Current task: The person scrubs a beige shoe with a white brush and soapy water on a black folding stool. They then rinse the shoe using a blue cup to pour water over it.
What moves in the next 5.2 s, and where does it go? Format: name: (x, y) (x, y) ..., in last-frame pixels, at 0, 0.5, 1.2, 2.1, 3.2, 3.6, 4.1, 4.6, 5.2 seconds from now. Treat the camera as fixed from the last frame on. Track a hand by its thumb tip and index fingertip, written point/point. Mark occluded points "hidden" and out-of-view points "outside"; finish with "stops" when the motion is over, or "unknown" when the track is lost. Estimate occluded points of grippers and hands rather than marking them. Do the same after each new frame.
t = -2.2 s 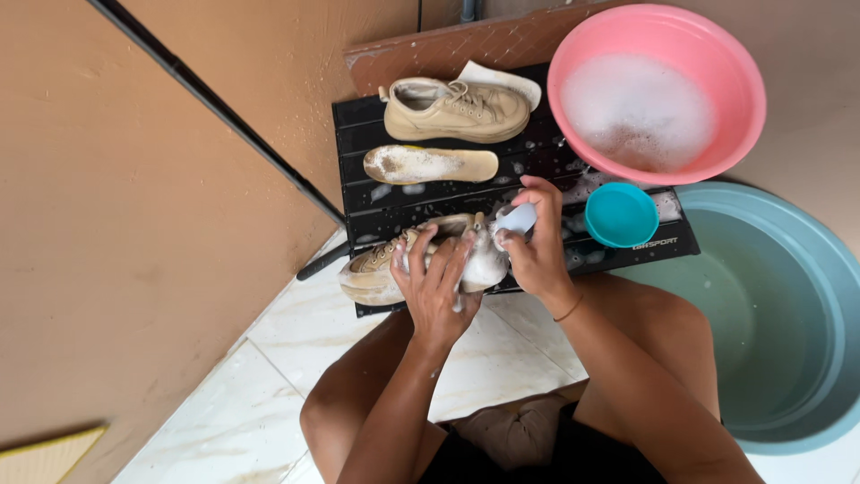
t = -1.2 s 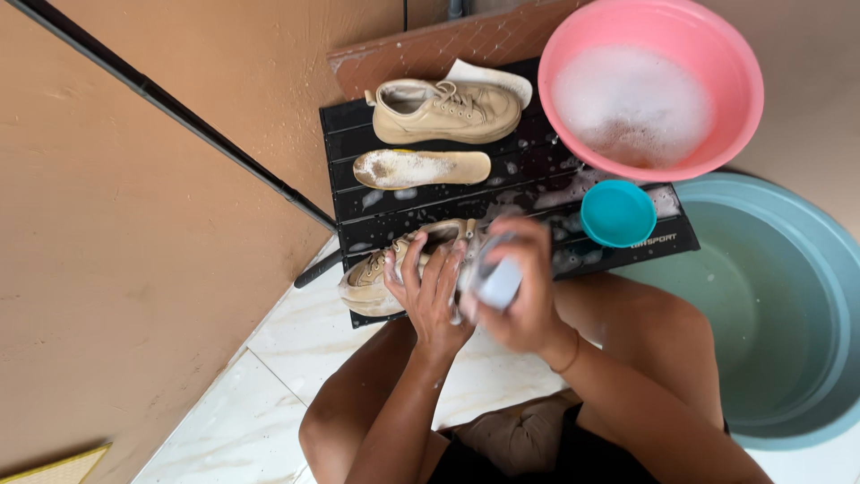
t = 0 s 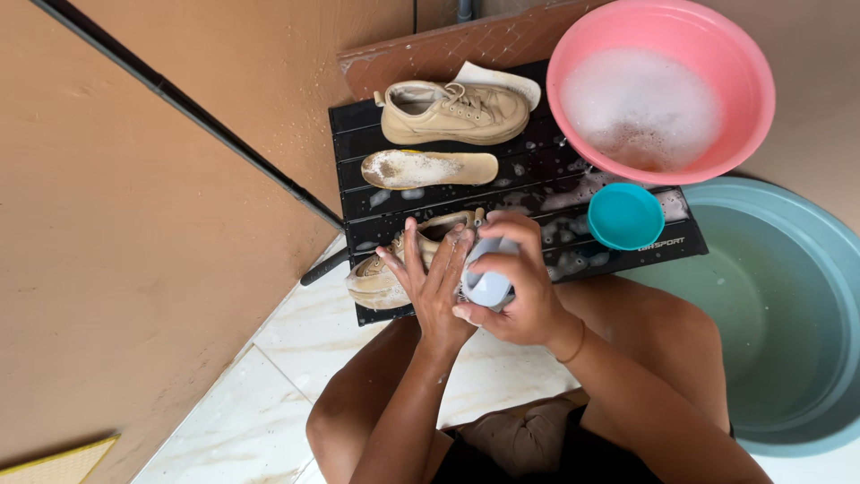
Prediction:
beige lace-up shoe: (414, 262) (416, 259) (419, 257) (437, 253) (437, 261) (456, 260) (430, 247) (433, 251) (392, 236)
white scrub brush: (489, 272) (513, 230) (495, 286) (532, 239) (525, 235) (527, 229) (512, 234) stops
left hand: (480, 279)/(468, 233) (480, 280)/(471, 232) (499, 274)/(472, 232) (492, 272)/(455, 238) (492, 302)/(412, 264) (501, 303)/(463, 255) (458, 288)/(471, 254) (465, 305)/(475, 257) (413, 257)/(318, 239)
right hand: (451, 303)/(472, 266) (492, 231)/(512, 200) (457, 316)/(483, 276) (558, 221)/(541, 202) (559, 219)/(535, 196) (508, 230)/(530, 201) (530, 249)/(527, 210) (579, 254)/(600, 224) (506, 271)/(516, 246)

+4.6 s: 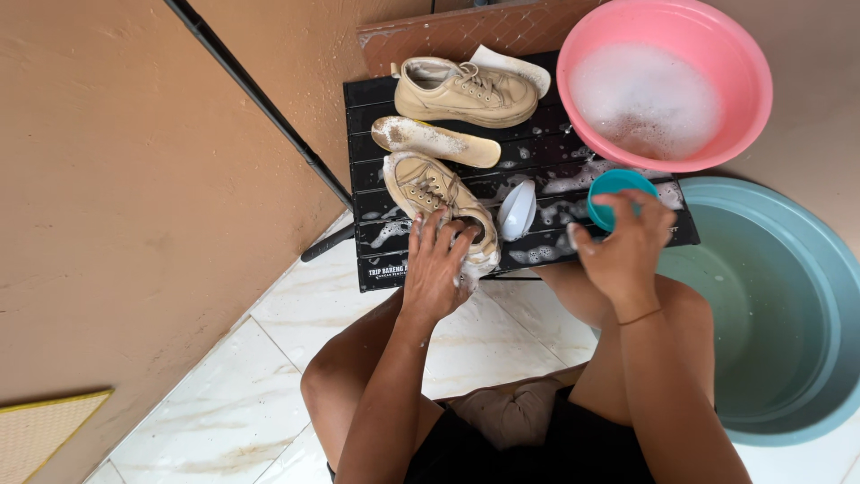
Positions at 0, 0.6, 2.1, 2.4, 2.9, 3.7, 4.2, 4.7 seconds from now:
beige lace-up shoe: (441, 212) (405, 187) (421, 197) (413, 205) stops
white scrub brush: (516, 210) (516, 210) hidden hidden (520, 209) (411, 194) stops
small blue cup: (622, 200) (622, 200) (484, 199) (463, 177) (551, 164) (461, 175) (462, 164) (463, 157)
left hand: (464, 279)/(478, 231) (420, 222)/(329, 199) (436, 222)/(431, 216) (421, 200)/(425, 199) (534, 246)/(519, 188) (395, 179)/(394, 164) (430, 211)/(413, 183) (424, 193)/(403, 203)
right hand: (578, 235)/(600, 205) (507, 244)/(519, 219) (473, 240)/(482, 176) (453, 219)/(466, 147) (531, 197)/(558, 139) (460, 219)/(460, 153) (460, 209)/(468, 141) (461, 202)/(466, 135)

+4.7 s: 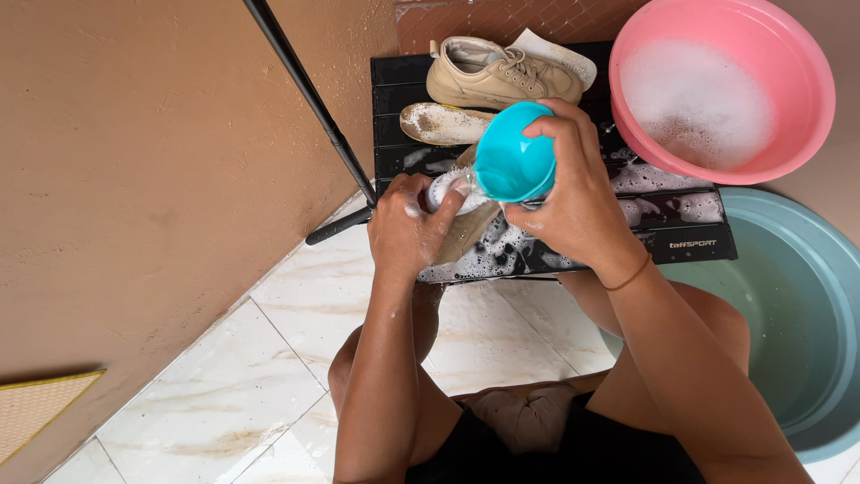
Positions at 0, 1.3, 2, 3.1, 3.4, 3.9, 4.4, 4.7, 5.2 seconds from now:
white scrub brush: (456, 191) (601, 210) (629, 206) stops
small blue cup: (519, 153) (650, 158) (543, 168) (605, 254) (565, 250) (610, 187) (513, 172) (505, 169) (480, 148)
left hand: (466, 189)/(438, 196) (569, 253)/(585, 224) (481, 159)/(492, 144) (525, 231)/(523, 202) (513, 226)/(509, 201) (494, 214)/(498, 201) (463, 201)/(460, 200) (437, 151)/(467, 153) (461, 157)/(421, 134)
right hand: (508, 202)/(529, 129) (615, 197)/(660, 146) (529, 209)/(558, 162) (594, 283)/(614, 233) (558, 277)/(570, 230) (583, 229)/(614, 152) (500, 225)/(511, 135) (491, 221)/(498, 124) (495, 172)/(483, 167)

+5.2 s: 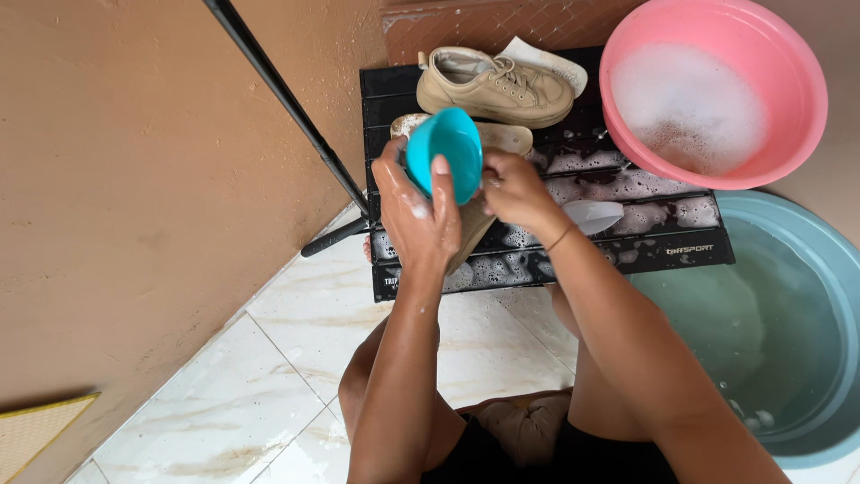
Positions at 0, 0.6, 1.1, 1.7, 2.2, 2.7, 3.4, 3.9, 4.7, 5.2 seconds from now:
beige lace-up shoe: (470, 222) (470, 222) (439, 242) (449, 233) (463, 208) (466, 196) (501, 214) (512, 222) (502, 201) (525, 210)
small blue cup: (446, 156) (440, 164) (467, 195) (475, 193) (575, 160) (598, 162) (610, 162) stops
left hand: (437, 162)/(398, 138) (387, 156)/(399, 156) (419, 232)/(412, 194) (470, 253)/(427, 191) (432, 256)/(413, 183) (433, 244)/(377, 164) (530, 261)/(494, 176) (549, 276)/(533, 212) (470, 243)/(460, 175) (488, 269)/(475, 184)
right hand: (480, 173)/(468, 167) (440, 218)/(478, 102) (455, 255)/(450, 139) (458, 247)/(459, 145) (555, 187)/(593, 158) (572, 193)/(599, 145) (516, 233)/(517, 144) (512, 236)/(510, 155) (509, 241)/(511, 141) (512, 268)/(539, 154)

